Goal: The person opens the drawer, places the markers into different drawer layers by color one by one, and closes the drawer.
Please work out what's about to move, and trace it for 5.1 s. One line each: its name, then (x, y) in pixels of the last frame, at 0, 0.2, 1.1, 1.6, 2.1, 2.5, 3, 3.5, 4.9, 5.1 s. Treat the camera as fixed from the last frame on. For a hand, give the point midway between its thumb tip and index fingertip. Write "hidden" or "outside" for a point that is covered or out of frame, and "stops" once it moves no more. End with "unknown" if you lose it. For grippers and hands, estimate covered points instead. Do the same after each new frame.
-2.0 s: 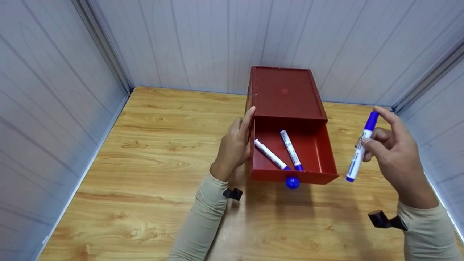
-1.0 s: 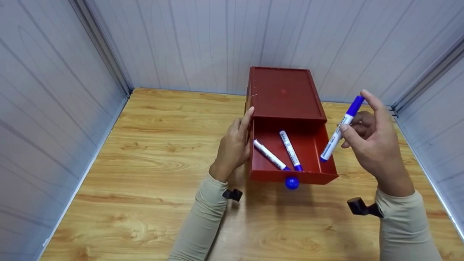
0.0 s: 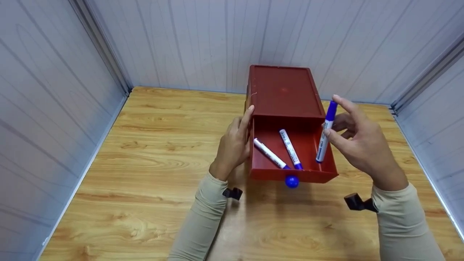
white marker with blue cap: (326, 132) (323, 134) (310, 142) (306, 143) (297, 141) (286, 163) hidden hidden hidden hidden
right hand: (326, 114) (322, 116) (300, 131) (295, 132) (298, 134) (302, 144) (309, 155) (304, 176) (289, 189) (288, 188)

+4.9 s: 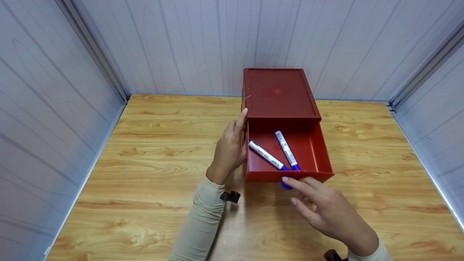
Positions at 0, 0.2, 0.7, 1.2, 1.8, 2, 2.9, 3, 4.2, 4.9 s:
red plastic drawer with blue knob: (288, 154) (288, 153) (287, 151) (288, 146) (288, 145) (288, 145) (287, 144) (287, 145) (284, 137) (284, 133)
right hand: (285, 190) (284, 190) (283, 185) (284, 174) (285, 171) (285, 170) (283, 169) (283, 168) (280, 154) (283, 148)

